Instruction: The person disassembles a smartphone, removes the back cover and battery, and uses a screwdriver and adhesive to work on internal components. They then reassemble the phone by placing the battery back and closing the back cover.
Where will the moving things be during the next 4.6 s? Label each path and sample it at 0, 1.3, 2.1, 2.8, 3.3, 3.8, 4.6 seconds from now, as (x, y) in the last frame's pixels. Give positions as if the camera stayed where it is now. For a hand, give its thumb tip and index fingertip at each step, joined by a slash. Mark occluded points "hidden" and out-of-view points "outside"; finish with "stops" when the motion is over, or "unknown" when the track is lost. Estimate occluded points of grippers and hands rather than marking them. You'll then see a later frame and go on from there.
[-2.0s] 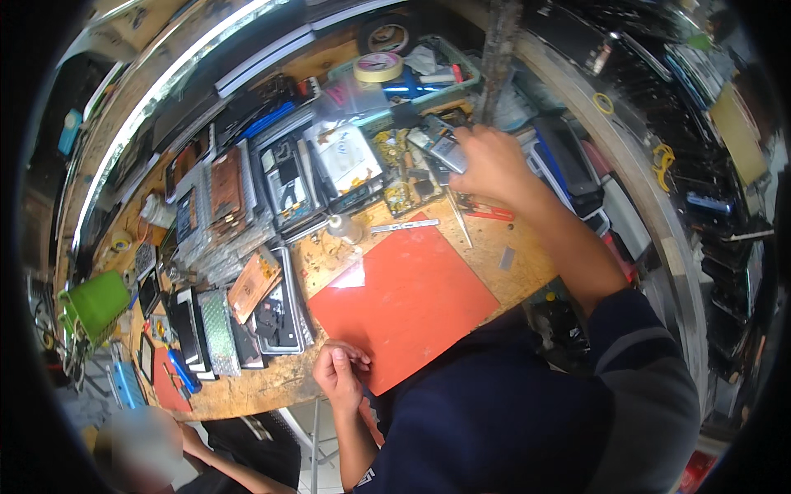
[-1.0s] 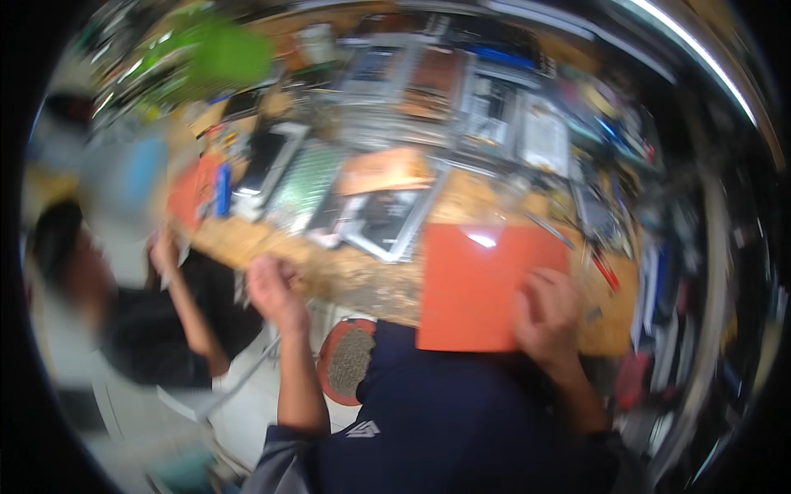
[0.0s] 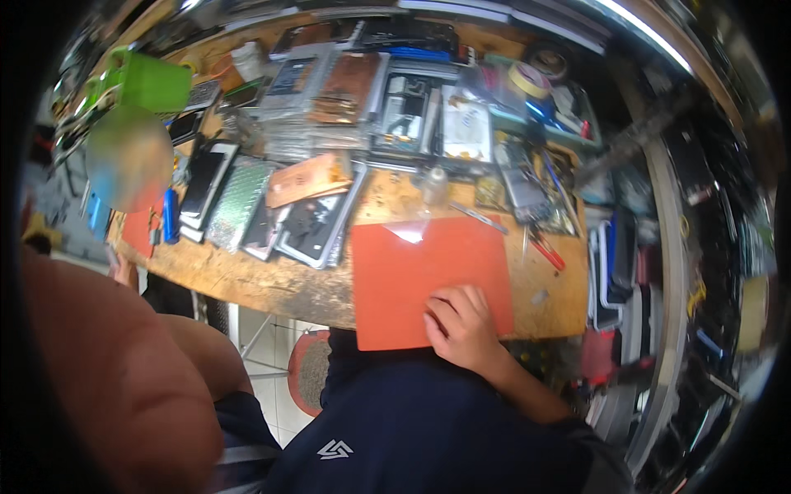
opened smartphone with exposed battery: (523, 185) (523, 185) (523, 185) (523, 185) (523, 185) (523, 185) (542, 152)
black smartphone with cracked screen: hidden (121, 229) (131, 220) (168, 261) (458, 284) (427, 299) (425, 298)
left hand: (285, 350)/(270, 305) (184, 251)/(193, 252) (105, 231)/(119, 232) (166, 263)/(172, 231) (407, 291)/(407, 255) (407, 278)/(400, 278) (417, 277)/(410, 276)
right hand: (433, 320)/(432, 309) (440, 309)/(441, 302) (442, 310)/(441, 301) (401, 322)/(403, 299) (452, 303)/(456, 293) (565, 216)/(572, 205) (553, 162)/(547, 166)

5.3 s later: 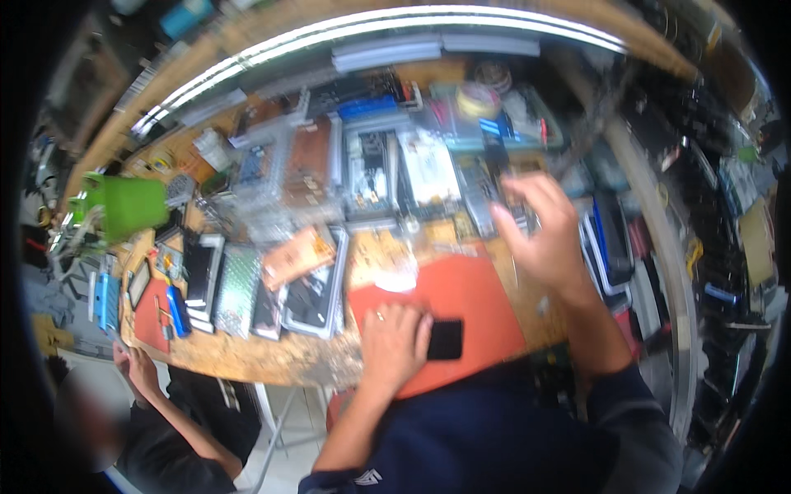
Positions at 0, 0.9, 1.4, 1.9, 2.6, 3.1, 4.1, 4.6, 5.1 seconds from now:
black smartphone with cracked screen: (429, 338) (418, 339) (383, 358) (414, 337) (430, 343) (433, 344) (433, 343) (428, 344) (426, 345)
small razor blade: hidden (264, 35) (347, 286) (423, 299) (428, 325) (427, 328) (425, 327) (414, 328) (410, 325)
left hand: (428, 321)/(418, 318) (434, 316)/(425, 312) (347, 298)/(349, 290) (388, 311)/(384, 301) (410, 331)/(411, 324) (408, 336)/(413, 327) (406, 333)/(412, 323) (396, 333)/(402, 325) (398, 330)/(403, 322)
right hand: (498, 212)/(508, 185) (287, 48)/(277, 28) (362, 277)/(342, 257) (436, 307)/(432, 301) (443, 330)/(438, 320) (444, 335)/(440, 324) (439, 331)/(440, 325) (428, 332)/(429, 327) (424, 326)/(424, 323)

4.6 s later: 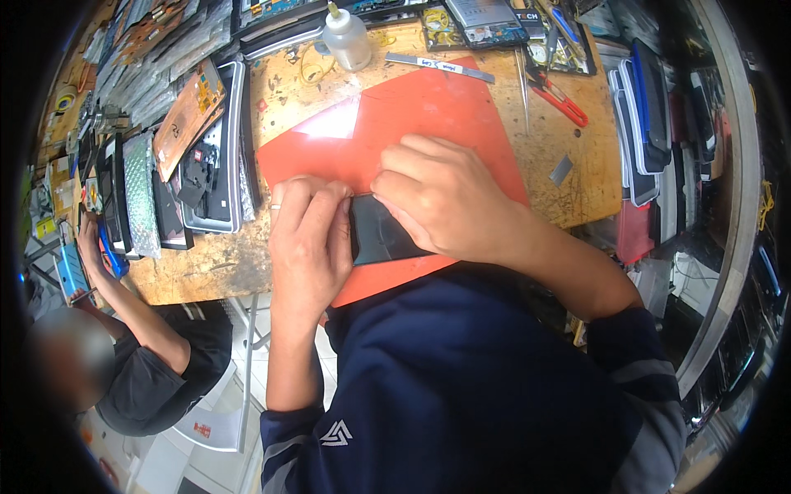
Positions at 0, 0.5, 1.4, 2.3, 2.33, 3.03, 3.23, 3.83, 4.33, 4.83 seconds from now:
black smartphone with cracked screen: (383, 228) (380, 231) (377, 233) (392, 237) (392, 236) (422, 234) (421, 235) (394, 230) (394, 227) (392, 211)
small razor blade: (363, 194) (358, 189) (362, 196) (393, 198) (394, 198) (393, 190) (392, 188) (391, 182) (378, 184) (370, 181)
left hand: (339, 204)/(345, 192) (341, 199)/(347, 187) (353, 205)/(355, 193) (370, 204)/(371, 200) (371, 206)/(372, 202) (399, 211)/(401, 196) (398, 210)/(399, 195) (379, 195)/(372, 186) (389, 265)/(357, 157) (374, 193)/(359, 176)
right hand: (386, 198)/(387, 192) (379, 190)/(380, 183) (393, 201)/(398, 200) (417, 204)/(418, 196) (420, 204)/(419, 197) (444, 186)/(436, 181) (439, 187)/(431, 181) (409, 184)/(414, 179) (396, 183)/(403, 181) (398, 185)/(404, 174)

